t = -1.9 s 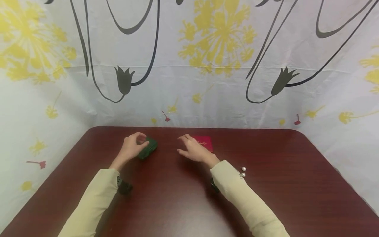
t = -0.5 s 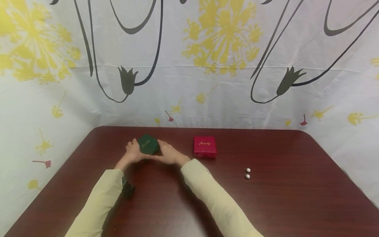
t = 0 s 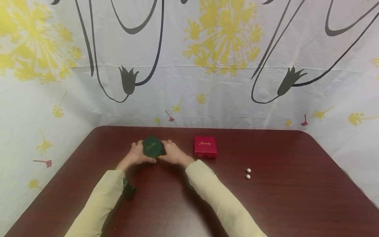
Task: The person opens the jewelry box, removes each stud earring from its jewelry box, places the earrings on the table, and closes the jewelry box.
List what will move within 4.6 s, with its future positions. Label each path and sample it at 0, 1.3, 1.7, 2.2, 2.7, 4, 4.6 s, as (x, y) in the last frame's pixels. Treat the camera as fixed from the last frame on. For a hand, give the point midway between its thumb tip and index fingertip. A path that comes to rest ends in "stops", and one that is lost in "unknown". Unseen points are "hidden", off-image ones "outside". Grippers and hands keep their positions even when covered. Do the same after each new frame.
green jewelry box lid: (153, 146) (179, 165) (188, 170) (197, 176) (203, 182) (206, 185) (202, 188)
green jewelry box base: (155, 155) (182, 177) (190, 183) (199, 190) (206, 197) (206, 200) (202, 199)
left hand: (152, 150) (179, 168) (188, 173) (196, 179) (203, 185) (201, 187) (200, 188)
right hand: (163, 149) (188, 168) (197, 174) (206, 181) (212, 188) (212, 187) (203, 188)

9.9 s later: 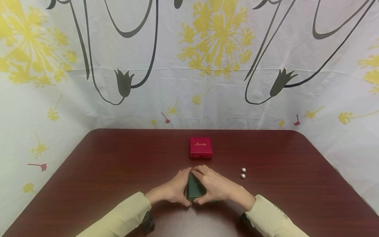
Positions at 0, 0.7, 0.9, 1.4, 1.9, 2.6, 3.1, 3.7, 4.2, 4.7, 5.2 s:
green jewelry box lid: (196, 187) (197, 186) (197, 187) (199, 186) (202, 184) (203, 183) (203, 182) (207, 177) (220, 160) (227, 150) (229, 144)
green jewelry box base: (194, 197) (195, 198) (195, 198) (197, 199) (201, 200) (202, 199) (202, 199) (202, 197) (203, 188) stops
right hand: (196, 187) (197, 186) (197, 186) (201, 186) (209, 186) (210, 184) (211, 184) (214, 178) (228, 163) (235, 152) (238, 145)

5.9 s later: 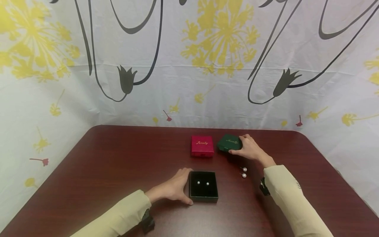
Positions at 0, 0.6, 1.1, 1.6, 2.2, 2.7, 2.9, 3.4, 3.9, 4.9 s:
right hand: (238, 144) (235, 145) (233, 148) (233, 147) (232, 145) (234, 143) (232, 145) (226, 155) (219, 168) (213, 181)

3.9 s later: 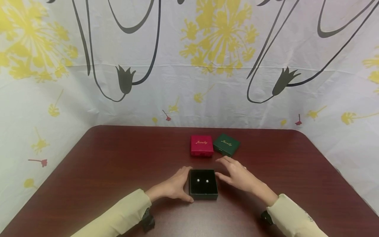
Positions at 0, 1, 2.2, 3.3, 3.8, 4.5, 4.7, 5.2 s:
small pearl stud earring: (207, 181) (207, 181) (207, 181) (208, 180) (210, 178) (224, 167) (227, 167) (235, 169)
right hand: (219, 168) (212, 181) (210, 182) (210, 182) (212, 179) (227, 169) (231, 168) (239, 169)

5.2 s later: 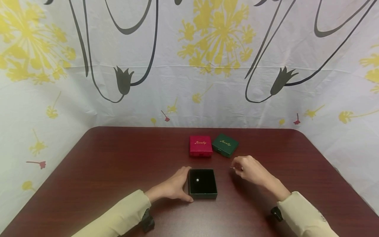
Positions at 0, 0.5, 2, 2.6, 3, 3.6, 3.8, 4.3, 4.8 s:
right hand: (237, 169) (241, 172) (240, 174) (235, 169) (227, 165) (215, 170) (211, 172) (204, 176) (200, 179)

